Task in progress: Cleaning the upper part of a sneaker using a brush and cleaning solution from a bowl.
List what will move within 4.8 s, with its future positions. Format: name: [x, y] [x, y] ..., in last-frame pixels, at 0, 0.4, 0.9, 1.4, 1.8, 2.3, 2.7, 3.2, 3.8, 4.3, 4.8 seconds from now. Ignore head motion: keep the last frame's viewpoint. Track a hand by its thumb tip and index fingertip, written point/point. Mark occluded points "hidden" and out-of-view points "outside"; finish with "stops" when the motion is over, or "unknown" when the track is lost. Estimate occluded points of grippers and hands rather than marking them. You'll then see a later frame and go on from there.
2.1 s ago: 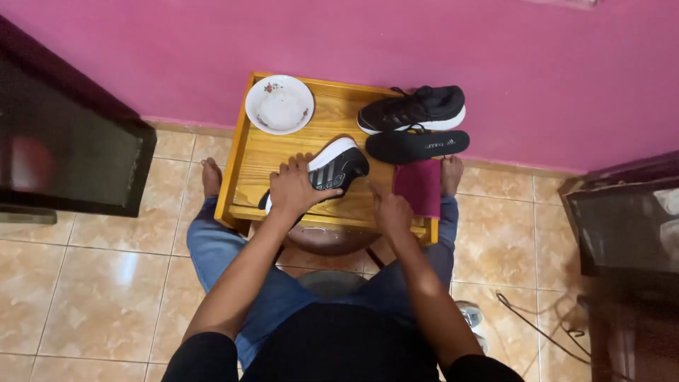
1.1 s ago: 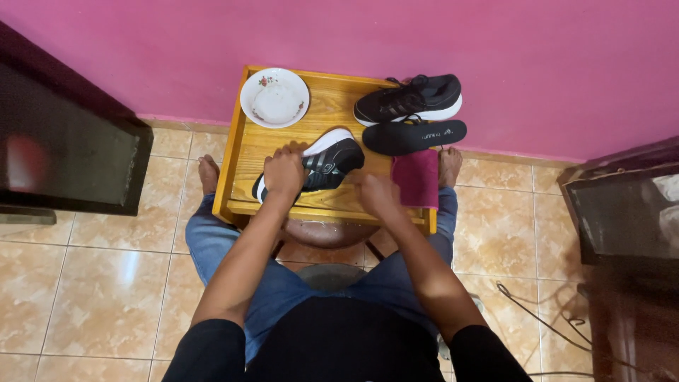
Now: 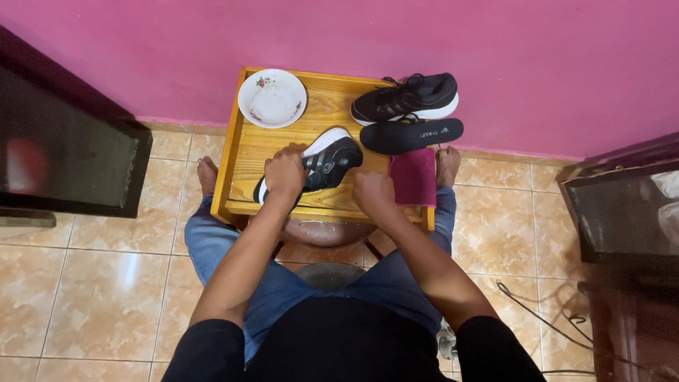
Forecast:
toothbrush: [356, 174] [356, 172] [363, 163] [370, 156] [367, 158] [358, 176] [349, 181] [331, 187] [342, 185] stops
left hand: [311, 168]/[299, 159] [305, 166]/[297, 161] [307, 155]/[306, 156] [305, 151]/[309, 155] [300, 153]/[300, 156] [305, 164]/[300, 151] stops
right hand: [358, 185]/[359, 186] [358, 184]/[358, 180] [366, 171]/[359, 165] [375, 167]/[367, 158] [371, 167]/[365, 163] [358, 186]/[357, 186] [360, 196]/[358, 199] [337, 198]/[338, 199] [342, 188]/[347, 192] [349, 190]/[345, 191] [343, 193]/[342, 196]

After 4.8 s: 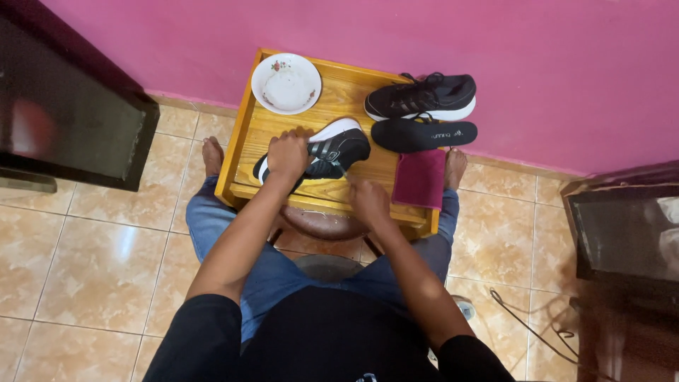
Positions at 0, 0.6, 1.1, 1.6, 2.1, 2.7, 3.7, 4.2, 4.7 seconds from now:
toothbrush: [349, 177] [367, 166] [366, 173] [355, 177] [353, 180] [364, 175] [359, 180] [357, 183] [366, 189]
right hand: [350, 188]/[348, 191] [372, 177]/[371, 180] [366, 185]/[363, 185] [357, 183]/[353, 186] [358, 180]/[352, 178] [380, 185]/[373, 185] [369, 196]/[363, 184] [369, 198]/[360, 186] [378, 202]/[373, 193]

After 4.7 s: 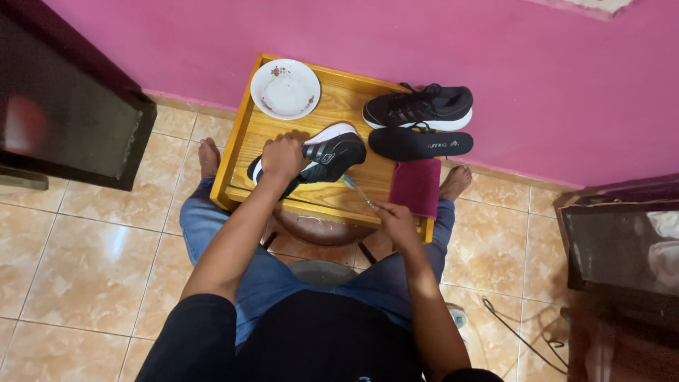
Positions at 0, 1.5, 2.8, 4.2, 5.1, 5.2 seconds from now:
toothbrush: [363, 196] [344, 207] [375, 172] [362, 177] [402, 175] [384, 176]
right hand: [375, 209]/[370, 200] [355, 217]/[350, 215] [352, 188]/[357, 195] [370, 191]/[371, 197] [410, 195]/[406, 178] [393, 196]/[388, 179]

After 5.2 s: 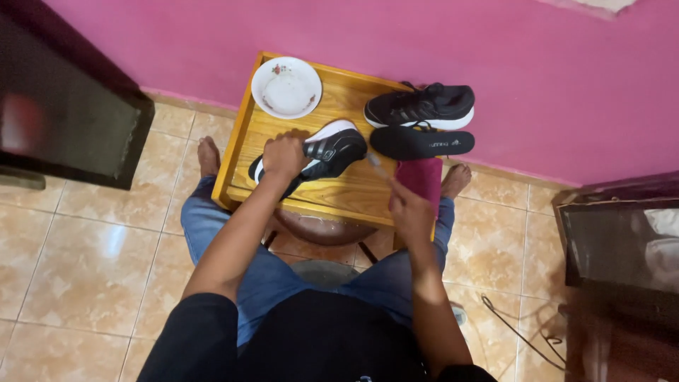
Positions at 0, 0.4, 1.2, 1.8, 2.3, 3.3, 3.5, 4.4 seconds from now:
toothbrush: [385, 176] [381, 175] [399, 175] [357, 179] [346, 185] [361, 180] [352, 190] [354, 182]
right hand: [394, 196]/[388, 179] [393, 191]/[389, 179] [407, 191]/[404, 177] [362, 188]/[360, 188] [360, 191]/[357, 195] [368, 198]/[363, 186] [363, 208]/[357, 196] [365, 200]/[360, 192]

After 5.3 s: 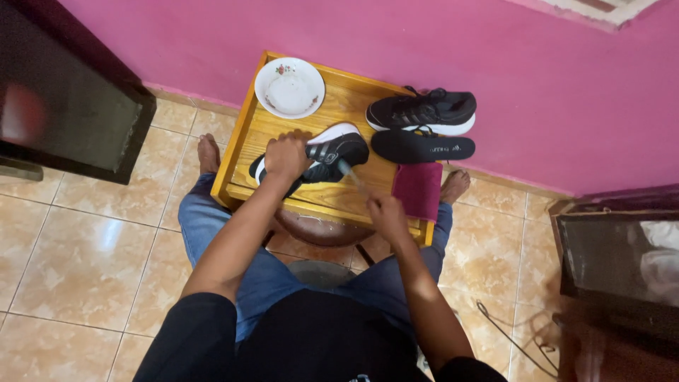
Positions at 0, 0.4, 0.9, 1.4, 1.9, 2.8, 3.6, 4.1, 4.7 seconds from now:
toothbrush: [359, 184] [356, 188] [364, 173] [369, 170] [366, 173] [356, 164] [340, 169] [339, 171] [346, 170]
right hand: [368, 201]/[365, 203] [367, 204]/[363, 205] [372, 189]/[366, 179] [378, 185]/[368, 173] [372, 186]/[365, 178] [359, 175]/[349, 170] [323, 184]/[331, 167] [336, 185]/[330, 171] [344, 176]/[337, 164]

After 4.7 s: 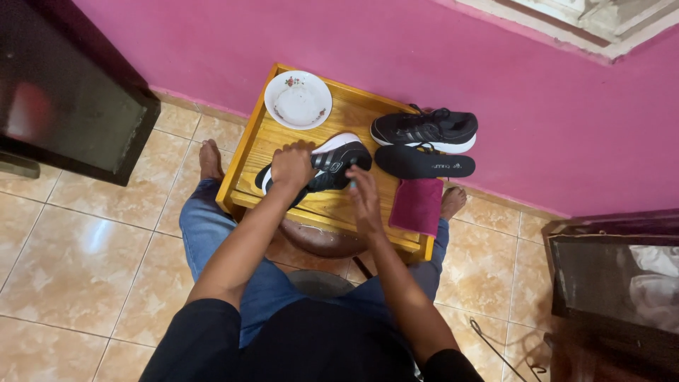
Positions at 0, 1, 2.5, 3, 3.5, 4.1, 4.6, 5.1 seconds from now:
toothbrush: [353, 181] [353, 190] [367, 172] [363, 175] [348, 189] [364, 175] stops
right hand: [351, 187]/[344, 175] [343, 201]/[346, 184] [366, 182]/[361, 178] [362, 185]/[358, 178] [348, 192]/[344, 187] [365, 184]/[360, 181] stops

